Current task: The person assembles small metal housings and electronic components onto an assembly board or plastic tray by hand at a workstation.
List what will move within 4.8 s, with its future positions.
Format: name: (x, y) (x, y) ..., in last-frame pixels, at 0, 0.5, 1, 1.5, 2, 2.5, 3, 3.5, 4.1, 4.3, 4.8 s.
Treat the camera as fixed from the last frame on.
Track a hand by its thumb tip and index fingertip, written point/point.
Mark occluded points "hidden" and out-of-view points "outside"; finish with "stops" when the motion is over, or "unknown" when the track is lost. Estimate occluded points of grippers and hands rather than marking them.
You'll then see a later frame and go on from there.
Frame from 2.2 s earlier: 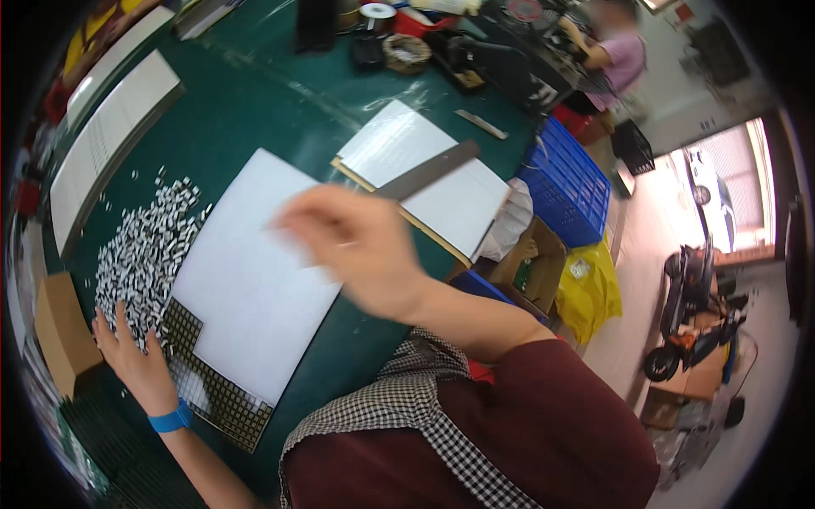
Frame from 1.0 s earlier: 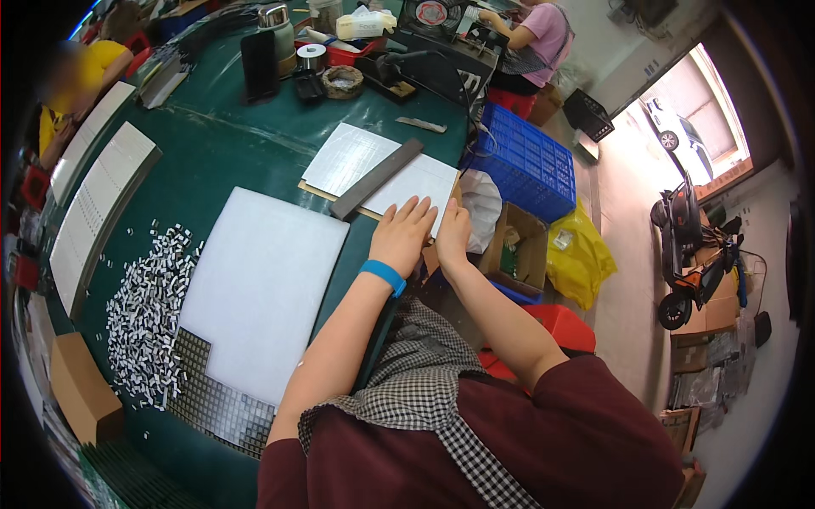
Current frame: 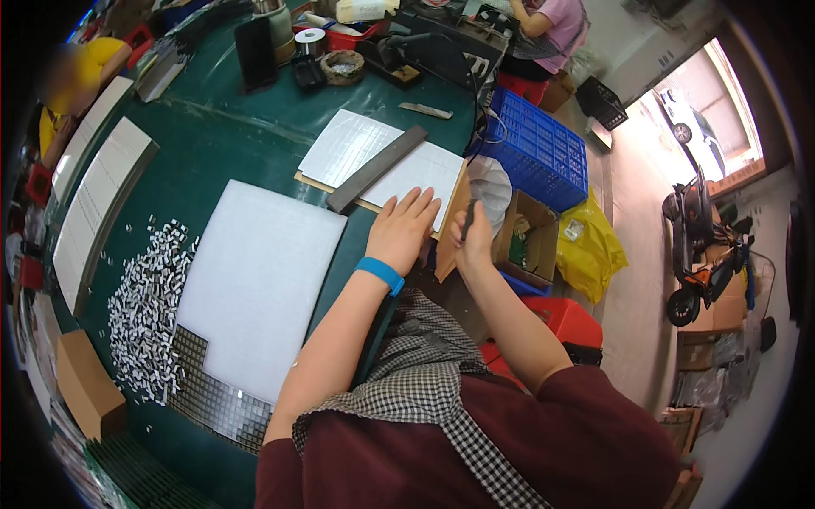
black foam strip with white backing: (467, 219) (269, 231) (226, 288) (226, 334) (223, 343) (234, 332) (234, 330) (226, 337) (226, 342) (226, 344) (237, 357)
small metal housing: hidden hidden hidden (218, 347) (219, 348) (190, 356) hidden hidden hidden hidden hidden
small metal housing: hidden hidden hidden hidden hidden hidden hidden (225, 347) (226, 346) (225, 349) (233, 362)
left hand: (427, 226)/(437, 200) (223, 339)/(208, 323) (215, 353)/(218, 356) (209, 354)/(211, 342) (214, 353)/(215, 347) (206, 364)/(195, 351) (222, 363)/(211, 345) (214, 354)/(212, 337) (216, 351)/(213, 337) (218, 354)/(210, 339) (234, 367)/(211, 340)
right hand: (481, 199)/(466, 208) (250, 210)/(244, 228) (206, 268)/(209, 287) (230, 345)/(213, 333) (230, 348)/(216, 336) (231, 352)/(227, 340) (231, 345)/(223, 331) (228, 348)/(214, 335) unknown

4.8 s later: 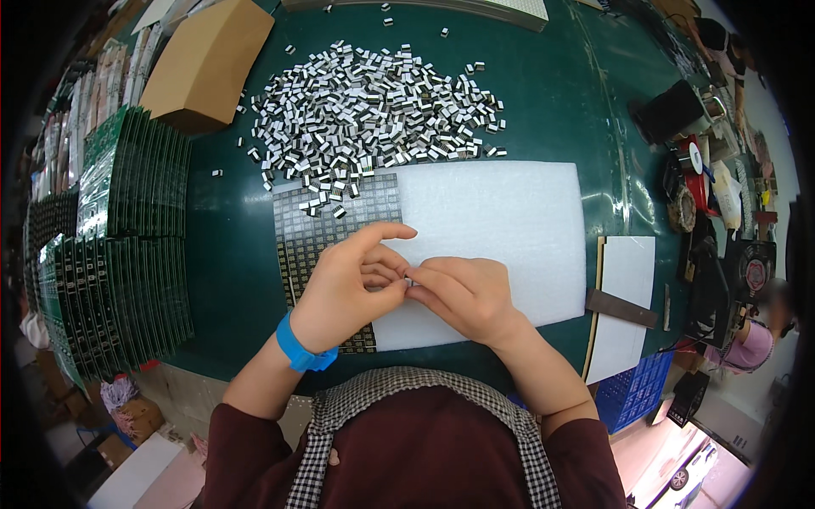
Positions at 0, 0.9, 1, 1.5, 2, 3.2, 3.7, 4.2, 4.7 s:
black foam strip with white backing: (416, 284) (433, 277) (434, 270) (444, 255) (444, 255) (442, 276) (429, 288) (432, 265) (432, 276)
small metal housing: (407, 281) (400, 275) (377, 242) hidden hidden hidden hidden hidden hidden
small metal housing: hidden hidden hidden hidden hidden (412, 268) (394, 289) hidden hidden
left hand: (403, 286)/(413, 237) (386, 268)/(396, 227) (372, 244)/(378, 210) (316, 189)/(334, 154) (369, 250)/(379, 228) (398, 266)/(407, 252) (391, 287)/(402, 260) (370, 249)/(380, 222) (398, 267)/(400, 224)
right hand: (414, 288)/(422, 277) (412, 284)/(412, 266) (416, 275)/(418, 261) (426, 259)/(428, 248) (428, 260)/(430, 247) (420, 273)/(425, 259) (406, 293)/(406, 281) (414, 273)/(415, 258) (420, 279)/(423, 261)

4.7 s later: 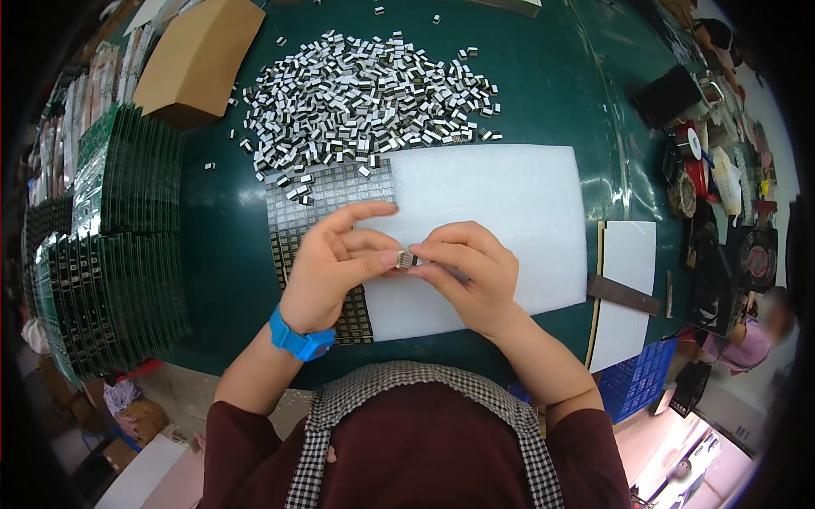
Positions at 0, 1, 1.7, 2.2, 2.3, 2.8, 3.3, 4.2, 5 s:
black foam strip with white backing: (428, 262) (425, 265) (435, 268) (438, 235) (439, 230) (461, 233) (464, 226) (437, 255) (446, 246)
left hand: (392, 253)/(393, 211) (398, 256)/(406, 225) (399, 252)/(396, 232) (334, 173)/(335, 148) (357, 195)/(364, 167) (380, 222)/(385, 202) (379, 224)/(389, 208) (402, 253)/(410, 241) (324, 167)/(326, 136)
right hand: (415, 266)/(418, 247) (408, 277)/(418, 250) (417, 262)/(421, 250) (427, 254)/(422, 210) (431, 243)/(429, 197) (469, 216)/(440, 212) (475, 207)/(446, 208) (430, 264)/(432, 245) (429, 253)/(427, 236)

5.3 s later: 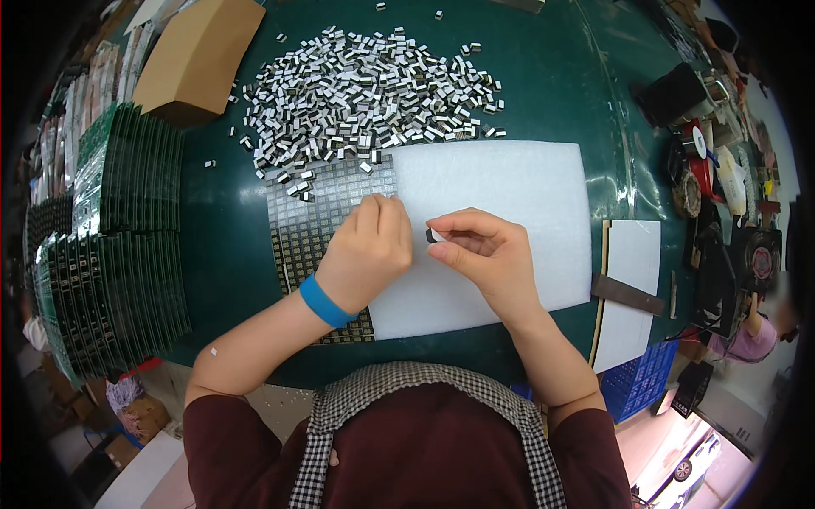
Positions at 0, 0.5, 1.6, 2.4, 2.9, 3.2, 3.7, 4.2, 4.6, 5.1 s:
black foam strip with white backing: (439, 238) (442, 244) (437, 251) (448, 247) (444, 238) (441, 249) (437, 250) (431, 255) (445, 246) (443, 254)
small metal housing: hidden hidden hidden hidden (389, 218) (418, 247) (418, 250) (381, 243) hidden hidden
left hand: (379, 212)/(382, 211) (407, 244)/(416, 229) (416, 253)/(420, 235) (369, 228)/(380, 203) (375, 225)/(375, 203) (403, 240)/(409, 221) (410, 245)/(411, 224) (366, 244)/(378, 219) (364, 224)/(373, 200) (399, 246)/(398, 210)
right hand: (433, 249)/(431, 228) (434, 254)/(441, 235) (433, 257)/(436, 241) (444, 230)/(429, 224) (440, 245)/(437, 212) (437, 254)/(436, 219) (432, 257)/(435, 214) (424, 261)/(423, 227) (445, 231)/(431, 227) (435, 262)/(437, 223)

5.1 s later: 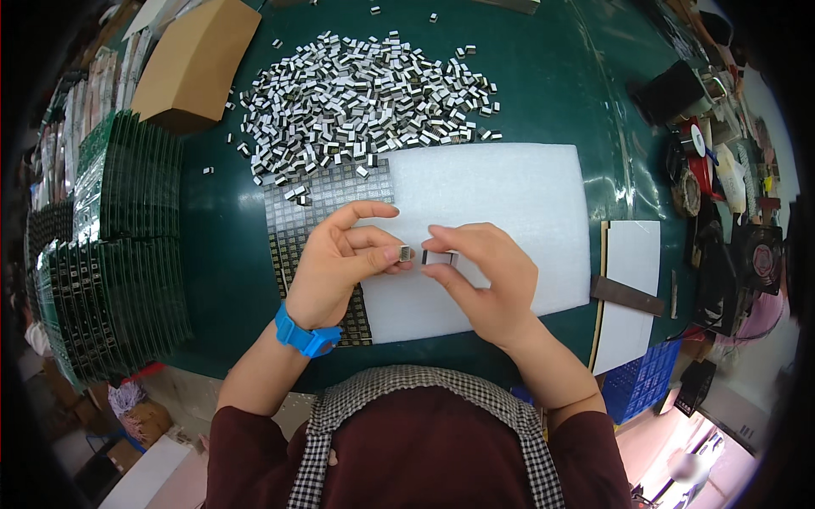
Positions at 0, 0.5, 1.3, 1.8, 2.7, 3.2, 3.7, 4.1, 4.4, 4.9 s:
black foam strip with white backing: (438, 257) (433, 263) (427, 259) (427, 257) (444, 247) (437, 240) (419, 238) (417, 250) (418, 253) (442, 225)
left hand: (395, 250)/(394, 214) (405, 253)/(405, 222) (405, 247)/(397, 220) (391, 251)/(394, 216) (430, 266)/(448, 230) (418, 256)/(425, 238) (409, 252)/(404, 213) (410, 253)/(403, 206) (390, 253)/(394, 203) (387, 215)/(387, 211)
right hand: (432, 266)/(432, 226) (425, 269)/(429, 233) (424, 265)/(425, 227) (423, 268)/(419, 226) (455, 225)/(429, 207) (454, 224)/(436, 225) (443, 236)/(435, 229) (427, 258)/(426, 241) (425, 260)/(423, 246) (448, 226)/(438, 211)

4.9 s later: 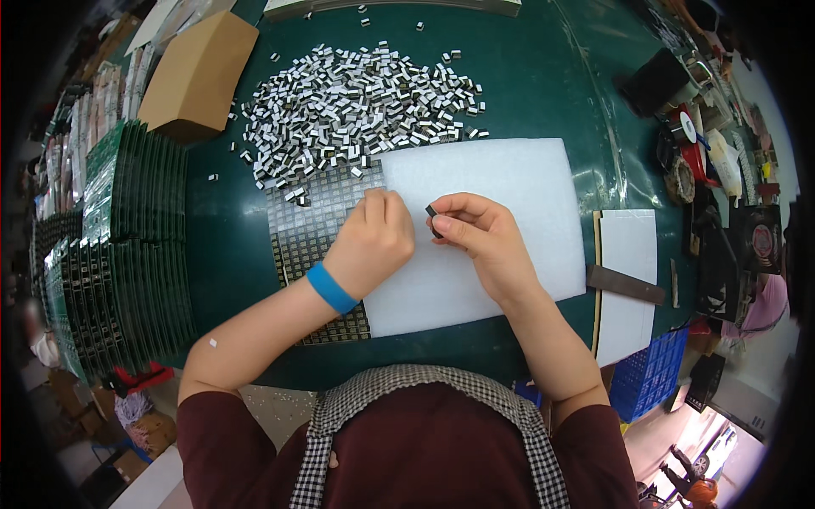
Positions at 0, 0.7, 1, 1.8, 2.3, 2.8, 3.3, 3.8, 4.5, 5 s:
black foam strip with white backing: (434, 221) (418, 236) (417, 238) (409, 253) (421, 234) (418, 240) (417, 247) (420, 228) (418, 236) (417, 242)
small metal housing: hidden (407, 235) (408, 238) (398, 254) (351, 187) (351, 187) (351, 187) hidden hidden hidden
left hand: (382, 216)/(382, 211) (393, 232)/(404, 222) (397, 234)/(406, 225) (391, 257)/(402, 245) (368, 220)/(376, 199) (399, 234)/(401, 203) (403, 240)/(402, 212) (338, 166)/(337, 148) (343, 203)/(356, 183) (397, 234)/(395, 213)
right hand: (439, 221)/(430, 209) (425, 246)/(426, 230) (426, 249)/(426, 231) (413, 260)/(411, 244) (422, 242)/(418, 229) (423, 248)/(423, 231) (421, 253)/(420, 238) (426, 232)/(419, 220) (412, 221)/(406, 204) (423, 249)/(419, 218)

